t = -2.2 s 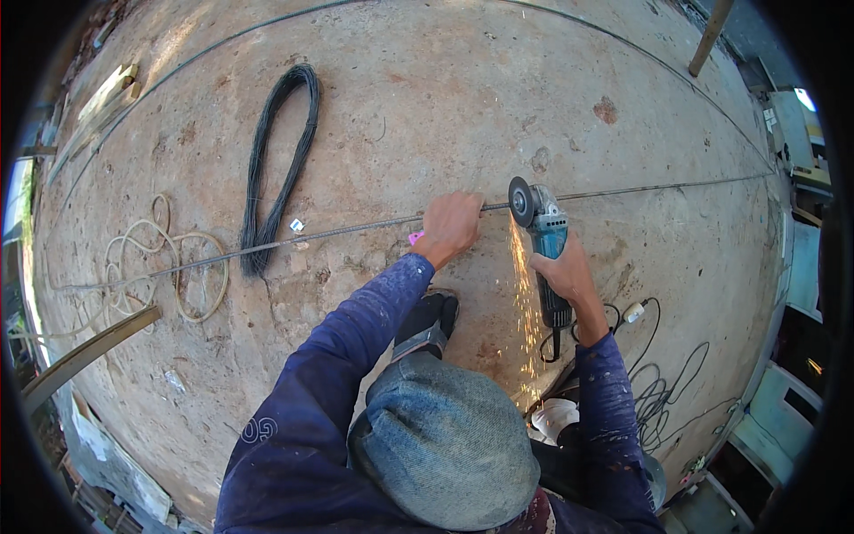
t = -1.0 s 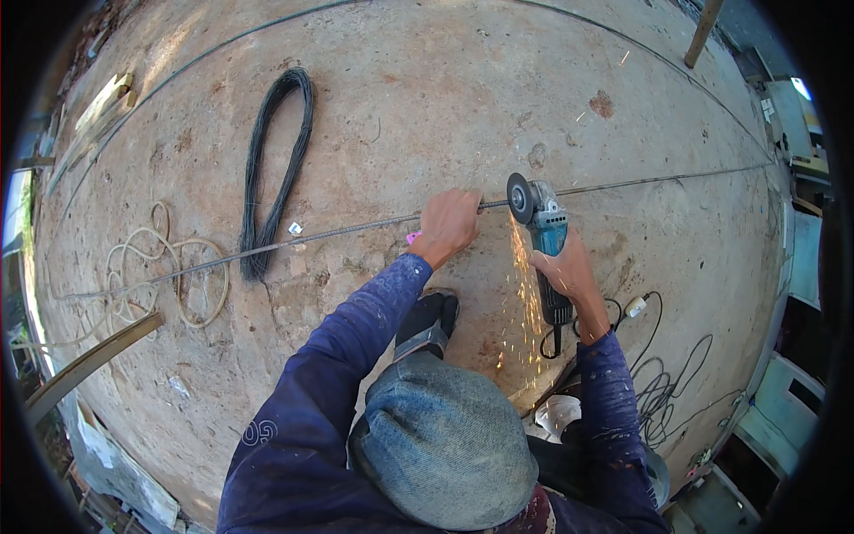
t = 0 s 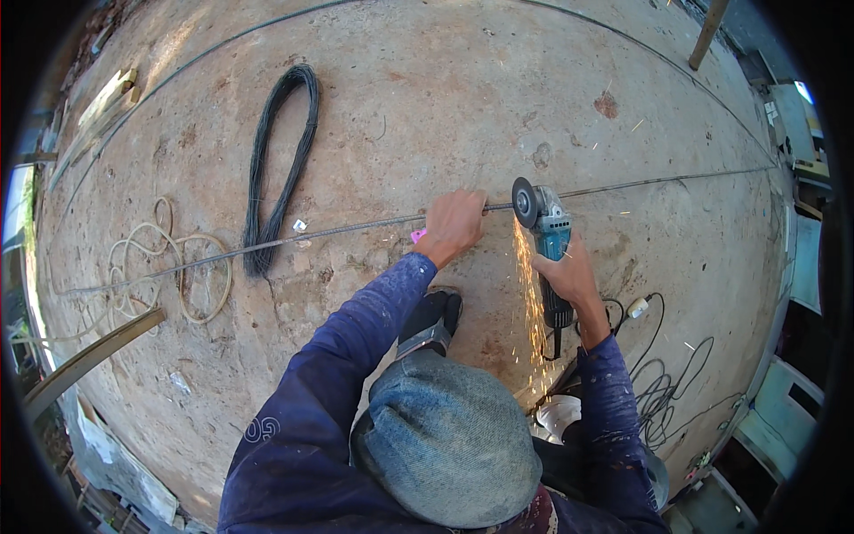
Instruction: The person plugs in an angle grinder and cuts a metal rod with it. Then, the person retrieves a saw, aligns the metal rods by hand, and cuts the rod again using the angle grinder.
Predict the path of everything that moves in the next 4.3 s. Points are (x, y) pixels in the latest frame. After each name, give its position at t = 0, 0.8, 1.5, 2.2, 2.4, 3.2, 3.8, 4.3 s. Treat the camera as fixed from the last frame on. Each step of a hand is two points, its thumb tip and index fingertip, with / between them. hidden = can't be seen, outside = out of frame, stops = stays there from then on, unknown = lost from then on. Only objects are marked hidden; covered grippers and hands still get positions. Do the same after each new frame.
teal angle grinder: (554, 240) (548, 244) (645, 269) (666, 306) (652, 320) (592, 308) (591, 287) (552, 274)
long thin metal rod: (388, 222) (386, 206) (379, 211) (307, 268) (337, 277) (320, 312) (349, 312) (429, 320)
left hand: (477, 214)/(475, 211) (477, 197)/(477, 192) (473, 207)/(469, 196) (461, 256)/(458, 236) (463, 263)/(465, 229) (451, 302)/(446, 292) (446, 314)/(443, 304) (447, 315)/(446, 294)
right hand: (538, 259)/(557, 239) (538, 261)/(559, 240) (653, 269)/(627, 254) (651, 304)/(652, 296) (640, 315)/(642, 311) (598, 288)/(591, 287) (577, 285)/(583, 275) (537, 277)/(552, 276)

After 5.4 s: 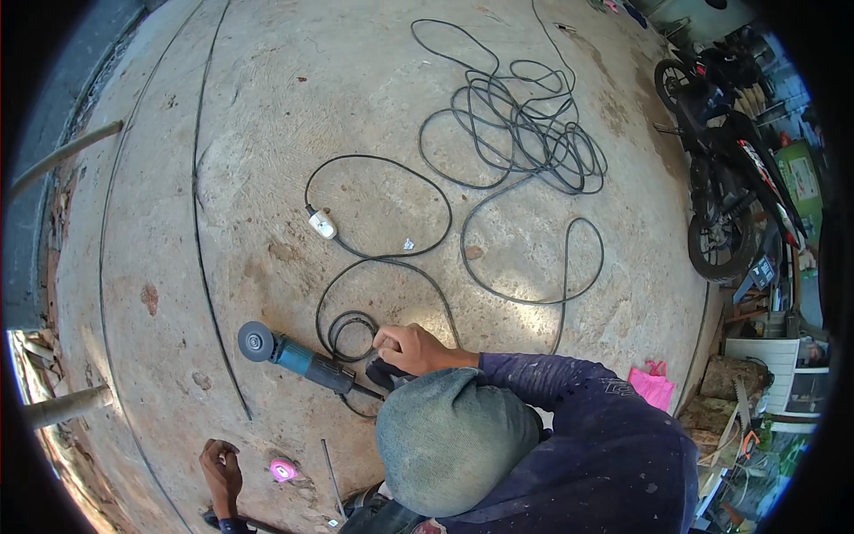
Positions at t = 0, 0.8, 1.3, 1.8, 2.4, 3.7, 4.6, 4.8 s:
hand saw with orange handle: hidden (745, 422) (745, 422) (745, 422) (741, 421) (741, 498) (579, 401) (429, 243)
left hand: (227, 456)/(232, 455) outside (280, 524)/(282, 501) outside (668, 530)/(658, 529) (723, 493)/(703, 498) (637, 450)/(624, 439) (433, 410)/(421, 408)
right hand: (386, 354)/(382, 347) (605, 497)/(598, 492) outside (714, 493)/(710, 492) (734, 443)/(734, 443) (734, 507)/(733, 498) (726, 401)/(702, 419) (601, 266)/(571, 255)

